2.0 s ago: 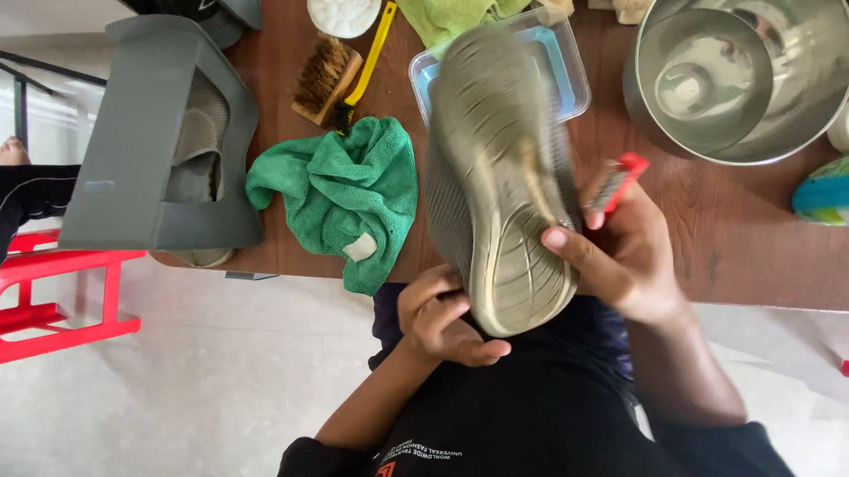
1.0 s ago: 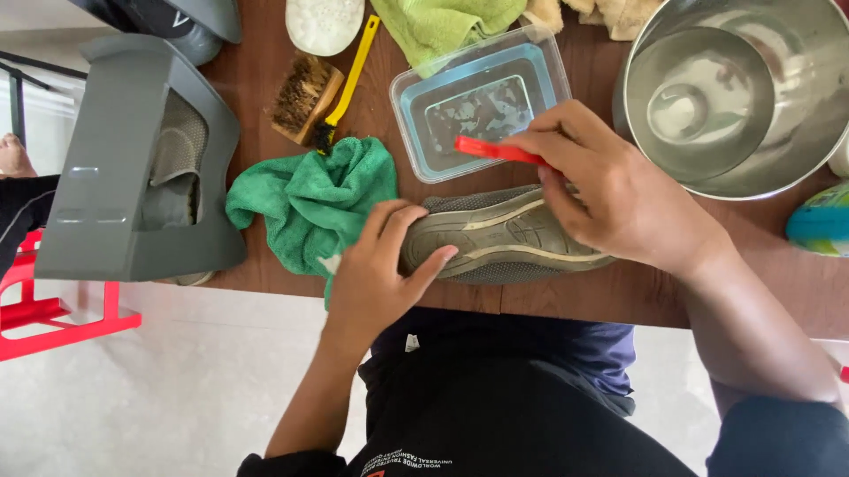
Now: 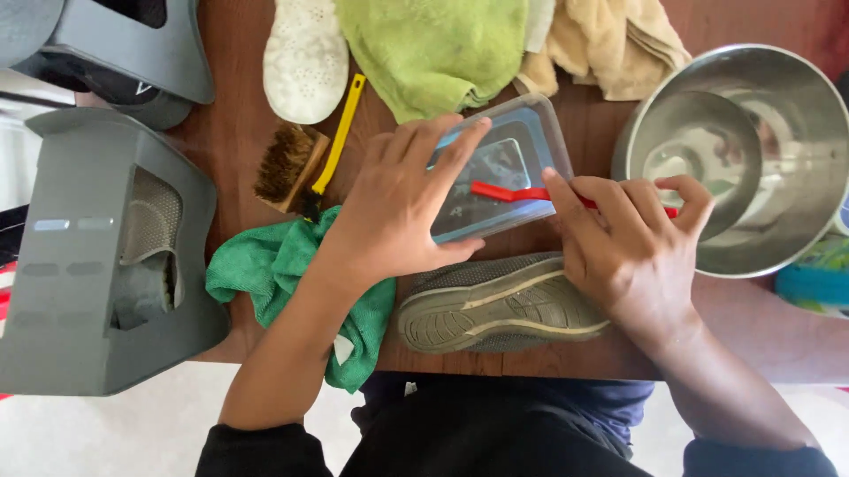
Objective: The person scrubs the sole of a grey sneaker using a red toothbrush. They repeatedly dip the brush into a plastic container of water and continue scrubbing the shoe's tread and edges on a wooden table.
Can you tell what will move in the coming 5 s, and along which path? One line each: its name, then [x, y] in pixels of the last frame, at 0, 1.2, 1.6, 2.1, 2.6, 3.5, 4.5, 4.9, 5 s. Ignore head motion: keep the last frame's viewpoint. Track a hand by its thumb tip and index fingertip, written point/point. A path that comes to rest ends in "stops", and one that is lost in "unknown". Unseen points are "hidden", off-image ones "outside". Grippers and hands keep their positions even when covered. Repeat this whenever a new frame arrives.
grey mesh sneaker: [504, 306] [504, 306] [504, 306] [524, 302] [520, 296] stops
red toothbrush: [573, 199] [592, 204] [616, 213] [679, 324] [669, 336] [692, 337] [659, 338] [659, 332] [651, 334]
left hand: [481, 239]/[481, 127] [472, 259]/[475, 131] [502, 267]/[479, 152] [537, 348]/[525, 290] [508, 337]/[528, 257] [505, 331]/[523, 258] stops
right hand: [577, 191]/[548, 177] [583, 206]/[560, 177] [582, 204]/[587, 186] [659, 304]/[690, 338] [672, 316]/[671, 360] [688, 316]/[685, 337] [655, 311]/[655, 346] [654, 308]/[650, 342] [644, 308]/[632, 331]

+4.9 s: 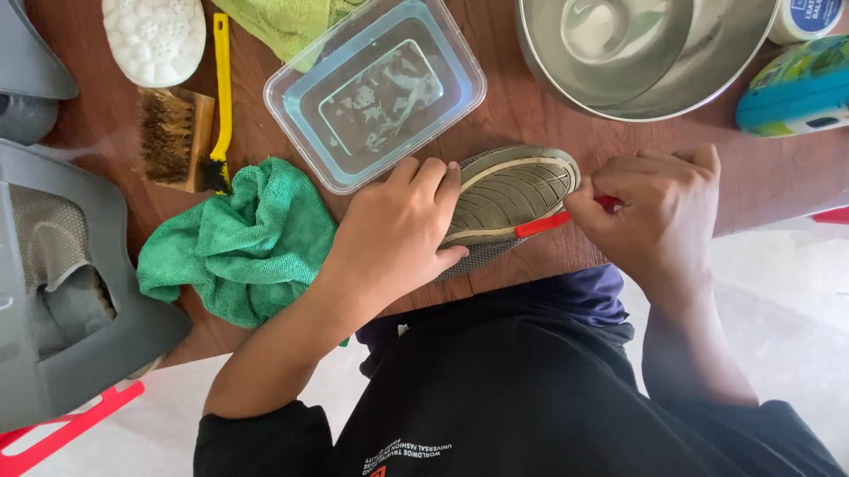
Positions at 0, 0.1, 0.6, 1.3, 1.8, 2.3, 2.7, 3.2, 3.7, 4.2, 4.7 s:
grey mesh sneaker: [472, 216] [473, 216] [472, 217] [471, 214] [457, 205] [461, 203] [462, 207] [459, 210] stops
red toothbrush: [613, 203] [605, 207] [609, 207] [666, 199] [613, 224] [614, 212] [609, 200] [604, 185] [598, 192] [603, 188] [595, 195]
left hand: [462, 252]/[451, 169] [461, 252]/[451, 169] [462, 253]/[450, 172] [479, 252]/[467, 160] [499, 235]/[488, 131] [500, 245]/[498, 137] [501, 243]/[500, 139] stops
right hand: [602, 179]/[606, 216] [591, 182]/[586, 211] [589, 174]/[600, 223] [649, 202]/[655, 227] [579, 222]/[592, 210] [589, 210]/[562, 215] [540, 223]/[572, 225] [538, 215]/[577, 215] [550, 219]/[563, 219] [557, 215]/[568, 214] [534, 228]/[550, 223]

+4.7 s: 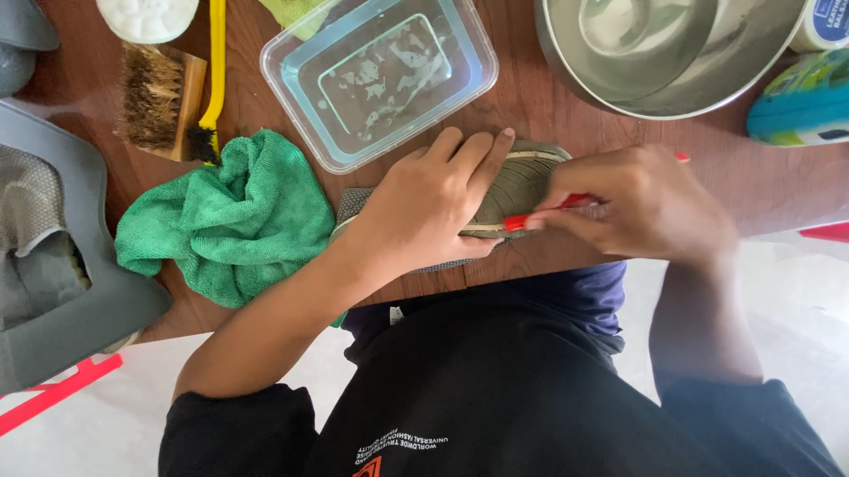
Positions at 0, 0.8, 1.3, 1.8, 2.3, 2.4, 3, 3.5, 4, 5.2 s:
red toothbrush: [597, 193] [601, 218] [627, 216] [625, 228] [631, 221] [646, 222] [616, 222] [633, 219] [665, 220] [621, 245]
right hand: [533, 224]/[549, 219] [578, 197]/[575, 233] [583, 223]/[569, 193] [569, 224]/[565, 227] [577, 215]/[589, 247] [587, 220]/[586, 235] [549, 222]/[559, 240] [566, 218]/[569, 232] [579, 211]/[601, 217] [566, 249]/[547, 244]

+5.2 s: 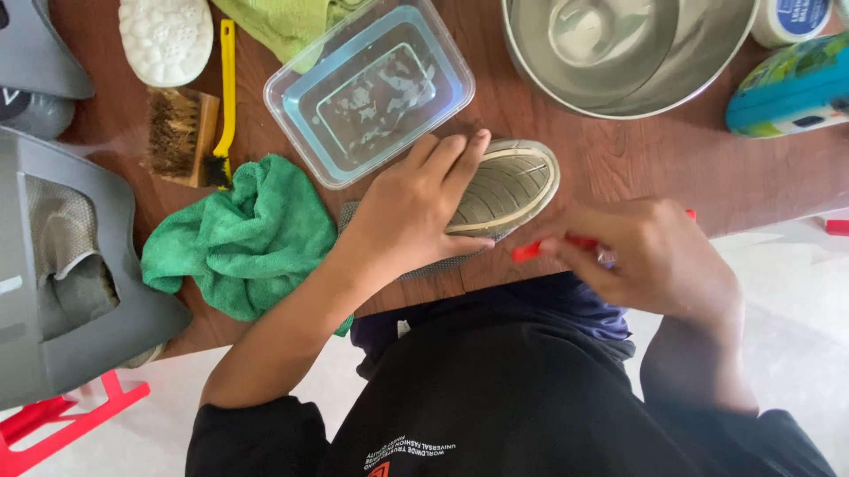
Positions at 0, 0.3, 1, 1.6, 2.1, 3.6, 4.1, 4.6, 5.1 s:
red toothbrush: [605, 238] [637, 186] [602, 193] [588, 205] [643, 175] [594, 192] [573, 206] [629, 171] [574, 214]
left hand: [492, 246]/[481, 134] [483, 250]/[465, 140] [473, 247]/[458, 146] [472, 245]/[460, 141] [472, 248]/[459, 144] stops
right hand: [554, 246]/[535, 242] [560, 178]/[591, 192] [558, 189]/[558, 219] [533, 193]/[557, 236] [608, 163]/[608, 202] [552, 188]/[551, 221] [517, 201]/[524, 239] [592, 162]/[586, 193] [531, 200]/[532, 244]

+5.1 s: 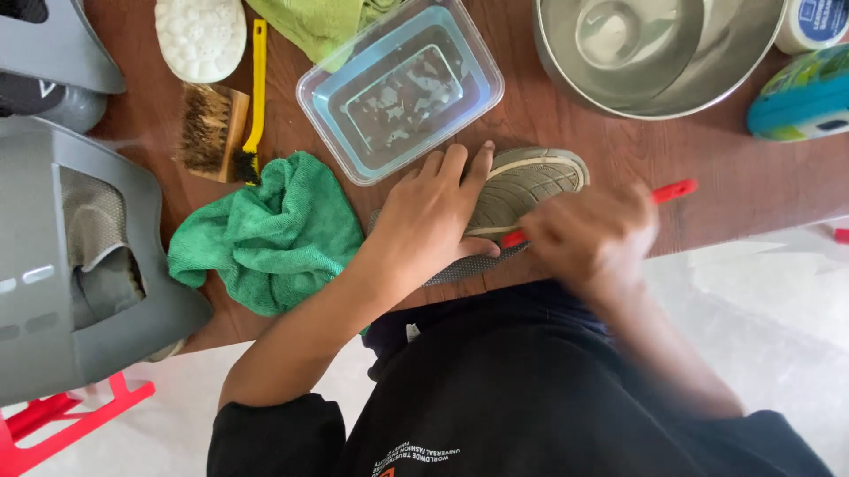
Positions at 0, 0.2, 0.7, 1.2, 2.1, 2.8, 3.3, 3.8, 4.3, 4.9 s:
red toothbrush: [600, 213] [648, 196] [659, 180] [607, 202] [488, 23] [464, 68] [459, 77] [462, 82] stops
left hand: [496, 253]/[486, 145] [494, 252]/[485, 145] [495, 255]/[485, 147] [493, 254]/[485, 148] [435, 159]/[337, 22] [426, 167]/[348, 32] [426, 167]/[352, 37] stops
right hand: [556, 200]/[557, 244] [615, 191]/[609, 225] [625, 172]/[618, 196] [563, 190]/[564, 229] [447, 9]/[439, 22] [465, 68]/[413, 55] [468, 79]/[413, 62] [467, 85]/[420, 74] [470, 86]/[421, 77] [467, 91]/[424, 80]

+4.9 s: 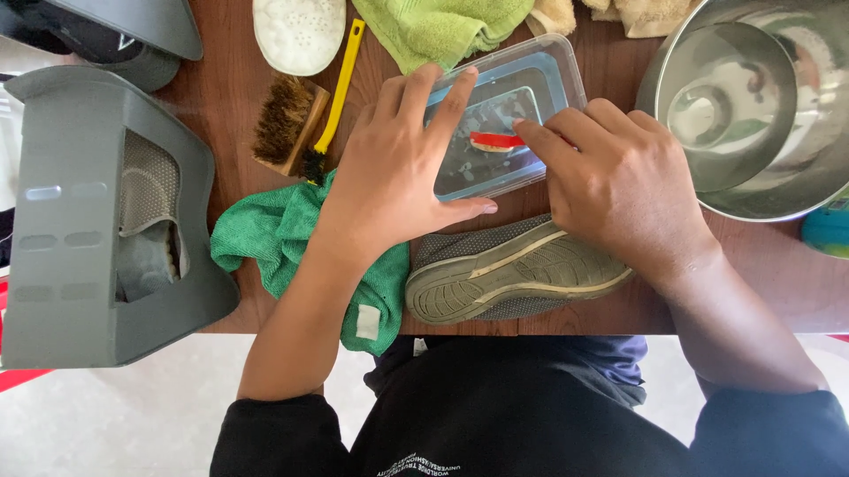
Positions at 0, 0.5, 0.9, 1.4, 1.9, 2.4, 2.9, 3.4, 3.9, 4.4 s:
red toothbrush: [569, 143] [569, 142] [571, 141] [572, 143] [572, 142] [570, 139] [579, 136] [602, 117] [621, 121] [685, 170]
left hand: [493, 203]/[469, 74] [493, 203]/[470, 77] [494, 202]/[472, 77] [494, 203]/[472, 76] [492, 203]/[473, 76] [493, 203]/[471, 77] [492, 204]/[472, 76] [490, 203]/[471, 76] [494, 205]/[474, 72] [496, 195]/[510, 188]
right hand: [565, 150]/[525, 129] [583, 140]/[574, 167] [581, 138]/[568, 158] [581, 142]/[569, 157] [576, 140]/[568, 155] [572, 141]/[564, 149] [589, 133]/[570, 150] [598, 118]/[594, 118] [607, 123]/[609, 133] [682, 166]/[649, 175]

